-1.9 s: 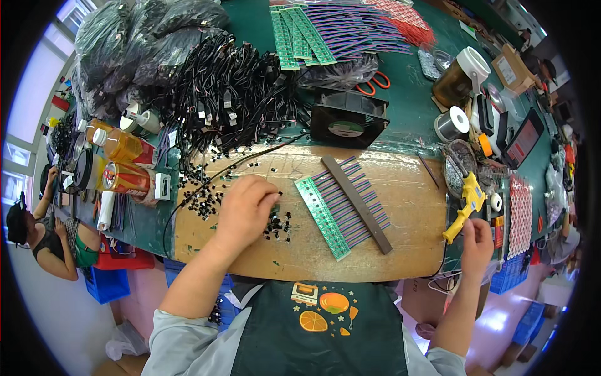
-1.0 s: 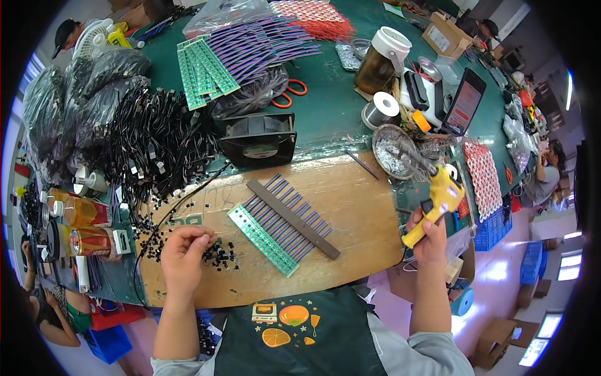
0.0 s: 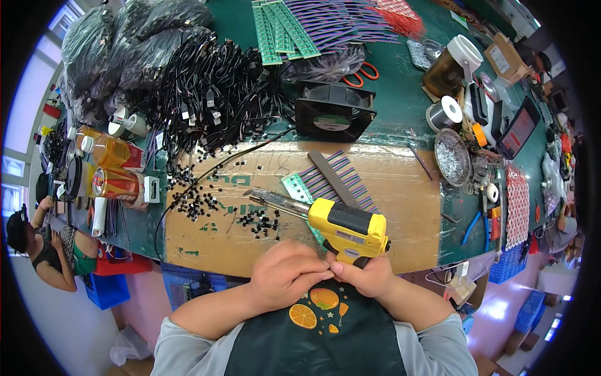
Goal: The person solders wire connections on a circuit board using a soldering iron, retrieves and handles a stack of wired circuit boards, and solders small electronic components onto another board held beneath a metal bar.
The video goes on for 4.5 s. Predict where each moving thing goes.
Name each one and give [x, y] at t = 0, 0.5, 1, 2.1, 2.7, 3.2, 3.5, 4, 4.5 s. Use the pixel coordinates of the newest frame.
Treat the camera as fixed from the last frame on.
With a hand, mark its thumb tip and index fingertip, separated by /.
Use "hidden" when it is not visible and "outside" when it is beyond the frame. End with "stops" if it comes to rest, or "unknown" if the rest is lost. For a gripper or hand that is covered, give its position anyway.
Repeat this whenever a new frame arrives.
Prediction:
yellow soldering gun: [342, 226] [360, 223] [359, 227] [371, 231] [367, 225] stops
small black electronic component: [333, 272] [334, 264] [334, 256] [284, 186] [283, 185] [283, 184] [283, 184] [283, 184] hidden
left hand: [327, 275]/[325, 266] [321, 256]/[322, 247] [327, 263]/[328, 253] [279, 193]/[277, 189] stops
right hand: [334, 267]/[328, 250] [343, 260]/[342, 243] [342, 261]/[347, 230] [361, 272]/[355, 241] [352, 261]/[351, 237] [352, 259]/[353, 229] [354, 261]/[352, 234] stops

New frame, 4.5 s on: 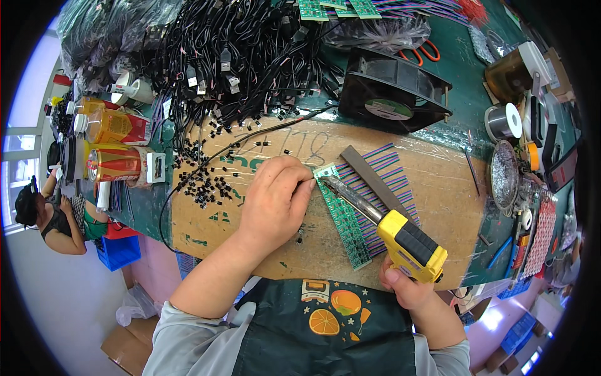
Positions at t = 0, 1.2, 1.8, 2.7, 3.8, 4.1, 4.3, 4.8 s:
yellow soldering gun: [406, 241] [421, 240] [409, 247] [395, 247] [400, 250] stops
small black electronic component: hidden hidden hidden [360, 277] [316, 182] stops
right hand: [383, 276]/[386, 244] [390, 278]/[392, 236] [376, 281]/[381, 266] [362, 278]/[365, 260] [375, 288]/[378, 267] [377, 285]/[380, 252] stops

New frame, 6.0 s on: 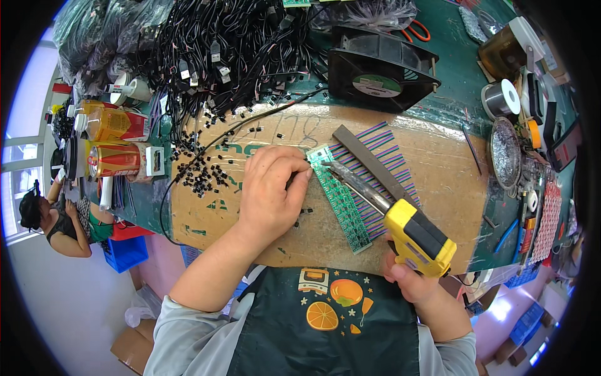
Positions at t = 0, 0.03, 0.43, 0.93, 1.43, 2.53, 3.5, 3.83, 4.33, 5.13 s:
yellow soldering gun: [413, 233] [417, 233] [470, 236] [524, 225] [462, 250] [397, 229] [402, 239] [402, 238] [404, 238] [427, 241]
small black electronic component: hidden hidden hidden hidden hidden [360, 263] [315, 174] stops
left hand: [304, 173]/[303, 169] [304, 173]/[303, 169] [302, 172]/[301, 167] [302, 219]/[304, 205] [308, 216]/[312, 211] [348, 265]/[353, 260] [306, 180]/[305, 175] [307, 179]/[306, 175] unknown
right hand: [385, 275]/[388, 233] [387, 275]/[390, 233] [442, 267]/[446, 227] [501, 243]/[511, 224] [424, 275]/[437, 231] [362, 266]/[363, 254] [377, 274]/[382, 248] [378, 273]/[382, 243] [379, 274]/[384, 243] [394, 279]/[399, 240]

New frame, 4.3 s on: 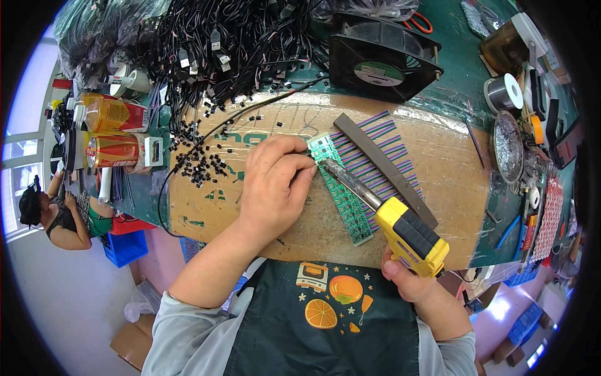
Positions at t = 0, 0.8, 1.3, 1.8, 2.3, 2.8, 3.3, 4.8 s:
yellow soldering gun: [406, 231] [429, 235] [525, 215] [452, 240] [400, 237] [408, 229] [412, 246] [410, 243]
small black electronic component: hidden hidden hidden hidden hidden [368, 259] [318, 172] [319, 172]
right hand: [380, 268]/[385, 236] [395, 273]/[400, 233] [503, 231]/[508, 212] [415, 271]/[423, 227] [366, 268]/[369, 254] [371, 262]/[373, 256] [376, 283]/[384, 274] [380, 277]/[385, 247]

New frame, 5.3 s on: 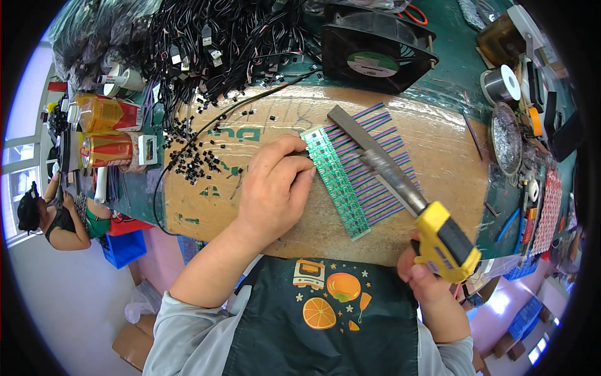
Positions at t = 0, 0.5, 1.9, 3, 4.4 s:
yellow soldering gun: [442, 237] [525, 224] [424, 241] [412, 223] [408, 238]
left hand: [307, 171]/[307, 165] [273, 175]/[270, 168] [319, 216]/[329, 208] [346, 245]/[352, 238] unknown
right hand: [405, 271]/[410, 233] [499, 232]/[509, 211] [382, 268]/[387, 261] [373, 258]/[375, 253] [382, 273]/[387, 244]

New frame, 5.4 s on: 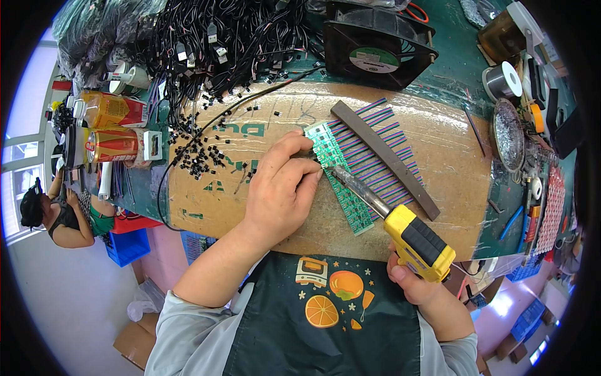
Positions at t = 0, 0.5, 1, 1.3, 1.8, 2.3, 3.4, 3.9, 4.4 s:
yellow soldering gun: [413, 237] [417, 236] [411, 234] [434, 234] [532, 208] [447, 233] [412, 237] [418, 231] [414, 251]
small black electronic component: hidden hidden hidden hidden hidden hidden [370, 263] [349, 220] [326, 177]
right hand: [386, 274]/[390, 243] [387, 274]/[392, 239] [383, 271]/[388, 241] [402, 272]/[405, 231] [505, 215]/[511, 197] [412, 266]/[419, 223] [369, 267]/[372, 257] [379, 269]/[382, 259] [382, 286]/[389, 271]

